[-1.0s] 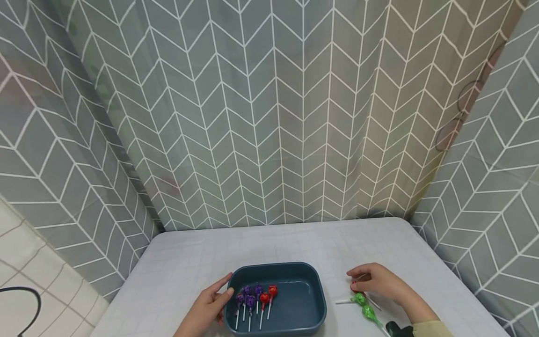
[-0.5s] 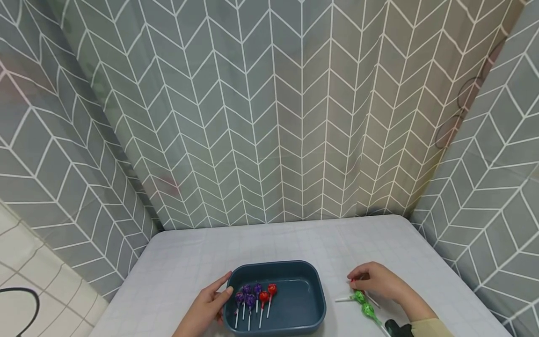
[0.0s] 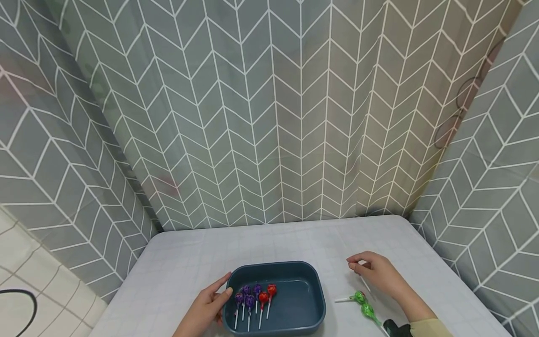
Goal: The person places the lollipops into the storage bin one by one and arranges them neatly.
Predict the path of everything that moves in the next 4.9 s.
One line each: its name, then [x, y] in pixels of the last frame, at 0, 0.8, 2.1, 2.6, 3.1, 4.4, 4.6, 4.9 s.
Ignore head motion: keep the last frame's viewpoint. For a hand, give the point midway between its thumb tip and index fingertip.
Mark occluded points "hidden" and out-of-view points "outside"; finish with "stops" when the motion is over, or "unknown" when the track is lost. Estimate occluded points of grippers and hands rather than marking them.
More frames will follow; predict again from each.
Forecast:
red lollipop: [355, 268] [350, 264] [330, 257] [312, 262] [293, 270] [279, 281] [278, 283] [276, 293]
right hand: [349, 267] [345, 267] [326, 260] [307, 264] [289, 274] [275, 286] [274, 290] [273, 298]

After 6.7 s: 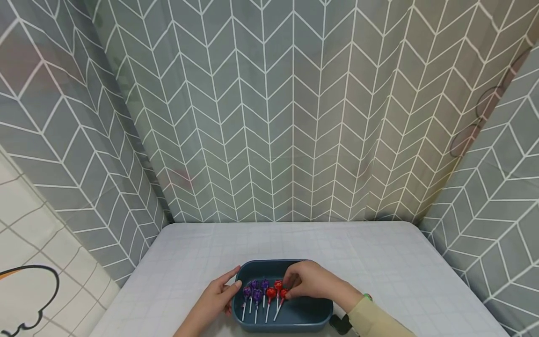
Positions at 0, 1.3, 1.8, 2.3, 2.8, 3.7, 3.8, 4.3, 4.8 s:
green lollipop: [367, 297] [367, 297] [367, 297] [367, 297] [365, 298] [365, 279] [365, 278] [364, 275] [346, 267]
right hand: [284, 295] [335, 277] [357, 285] [366, 296] [365, 302] [363, 280] [362, 279] [361, 274] [343, 268]

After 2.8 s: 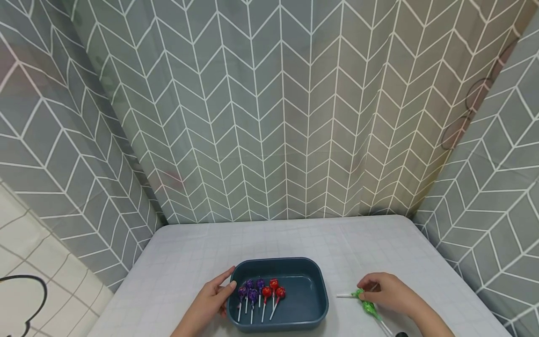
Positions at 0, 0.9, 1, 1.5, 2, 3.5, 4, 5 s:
green lollipop: [359, 294] [359, 275] [359, 275] [357, 271] [339, 264] [290, 274] [289, 282] [285, 284]
right hand: [360, 297] [358, 276] [357, 275] [355, 270] [337, 265] [288, 275] [286, 284] [284, 288]

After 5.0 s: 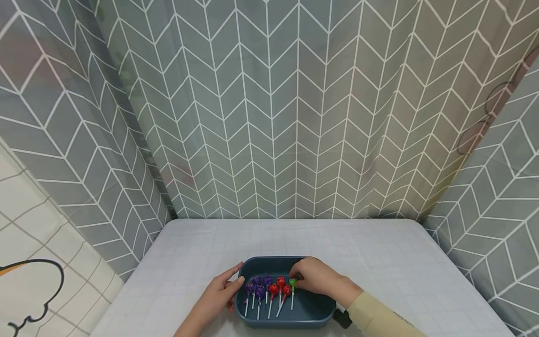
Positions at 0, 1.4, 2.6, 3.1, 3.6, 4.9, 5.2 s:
green lollipop: [379, 312] [379, 312] [379, 312] [379, 312] [377, 310] [345, 271] [330, 268]
right hand: [291, 287] [299, 272] [350, 283] [370, 297] [372, 315] [339, 274] [326, 271]

